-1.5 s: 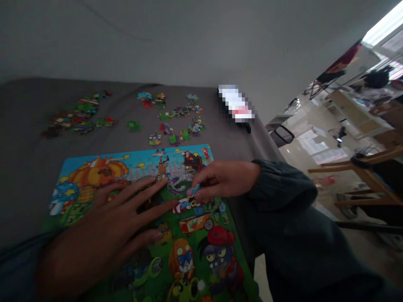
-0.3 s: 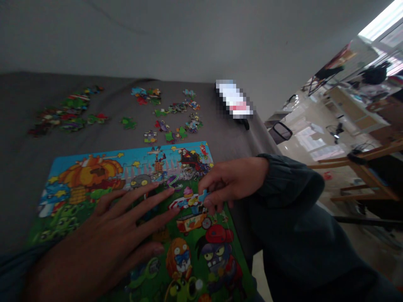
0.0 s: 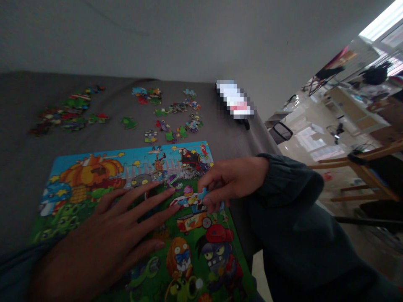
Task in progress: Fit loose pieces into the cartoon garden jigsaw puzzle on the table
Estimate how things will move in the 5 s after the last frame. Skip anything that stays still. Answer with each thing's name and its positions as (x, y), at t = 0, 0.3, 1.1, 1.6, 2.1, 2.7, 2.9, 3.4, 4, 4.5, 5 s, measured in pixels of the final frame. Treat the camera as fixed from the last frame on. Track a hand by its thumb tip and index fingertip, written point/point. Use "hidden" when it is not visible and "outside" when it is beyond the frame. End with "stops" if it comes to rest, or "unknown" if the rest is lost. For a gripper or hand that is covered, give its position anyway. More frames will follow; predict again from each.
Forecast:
sky-blue jigsaw piece: (201, 195) (199, 190) (197, 189) (197, 188) (196, 187) (195, 184) (195, 177) (193, 173) (192, 179) (190, 187) (189, 182)
left hand: (162, 239)/(181, 210) (162, 239)/(181, 210) (159, 222)/(174, 196) (158, 220)/(174, 196) (156, 220)/(172, 195) (153, 224)/(176, 204) (157, 238)/(180, 217) (156, 236)/(176, 217) (151, 233)/(175, 210) (147, 228)/(169, 204) (150, 227)/(173, 211)
right hand: (201, 207)/(206, 209) (198, 200)/(204, 203) (193, 199)/(204, 203) (194, 200)/(206, 202) (193, 200)/(203, 203) (193, 196)/(199, 200) (193, 187)/(198, 192) (189, 183)/(195, 187) (193, 191)/(180, 180) (192, 187)/(180, 187) (191, 180)/(179, 183)

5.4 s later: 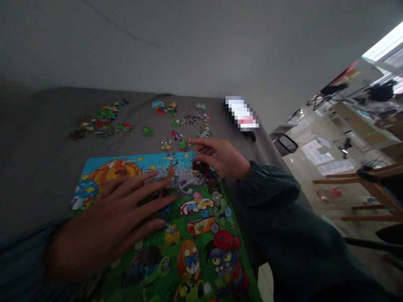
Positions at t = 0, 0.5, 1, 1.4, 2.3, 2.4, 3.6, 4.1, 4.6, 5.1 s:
sky-blue jigsaw piece: (191, 157) (180, 158) (185, 159) (185, 159) (185, 159) (185, 159) (185, 159) (185, 159) hidden hidden
left hand: (159, 220)/(177, 201) (163, 224)/(178, 203) (163, 215)/(173, 190) (163, 211)/(175, 184) (148, 193)/(154, 168) (147, 191)/(152, 168) (156, 195)/(160, 173) (105, 165)/(104, 147) (101, 165)/(107, 149) (100, 159)/(110, 146)
right hand: (195, 157)/(187, 145) (186, 155)/(180, 155) (193, 168)/(188, 166) (194, 163)/(188, 163) (204, 161)/(194, 156) (202, 166)/(193, 161) (204, 167)/(194, 162) (206, 158)/(193, 151) (215, 139)/(207, 125) (203, 138)/(200, 128)

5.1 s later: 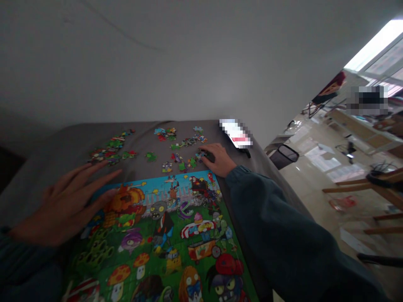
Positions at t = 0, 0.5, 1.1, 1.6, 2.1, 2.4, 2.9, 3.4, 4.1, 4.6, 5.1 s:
gray patterned jigsaw piece: (201, 154) (203, 170) (190, 185) (185, 192) (168, 203) (171, 204) (173, 206) hidden hidden hidden hidden
green jigsaw piece: (150, 157) (150, 157) (150, 157) (150, 157) (150, 157) (150, 157) (150, 157) (150, 157) (150, 157) (151, 158) (165, 176)
right hand: (202, 158)/(198, 149) (203, 177)/(195, 163) (195, 186)/(182, 170) (186, 190)/(184, 188) (170, 208)/(156, 199) (176, 202)/(166, 200) (182, 215)/(176, 211) (188, 192)/(181, 189) (173, 169)/(171, 152) (152, 163)/(153, 153) (167, 182)/(160, 171)

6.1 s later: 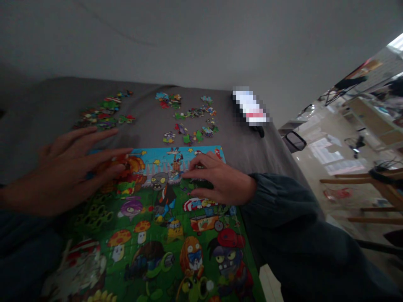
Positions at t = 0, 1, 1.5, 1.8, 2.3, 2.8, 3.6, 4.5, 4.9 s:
green jigsaw piece: (188, 185) (186, 183) (198, 180) (194, 193) outside outside outside (146, 301) (148, 293)
left hand: (114, 164)/(128, 151) (116, 165)/(132, 151) (116, 164)/(129, 151) (124, 165)/(131, 153) (129, 166)/(134, 152) (130, 168)/(139, 150) (126, 169)/(139, 151) stops
right hand: (191, 194)/(182, 178) (191, 184)/(185, 178) (200, 177)/(192, 179) (197, 189)/(190, 191) (166, 290)/(156, 298) outside outside outside outside

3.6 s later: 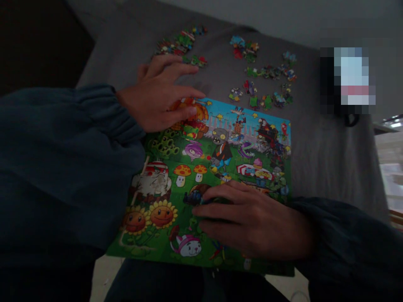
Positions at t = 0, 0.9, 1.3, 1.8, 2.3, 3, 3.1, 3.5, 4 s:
green jigsaw piece: (197, 220) (199, 219) (202, 215) stops
right hand: (210, 234)/(202, 229) (215, 246)/(213, 234) (223, 246)/(213, 229) (224, 246)/(209, 232) (228, 243)/(209, 232) (221, 235)/(204, 217) (221, 227)/(201, 215) (220, 223)/(203, 213) (220, 225)/(206, 214)

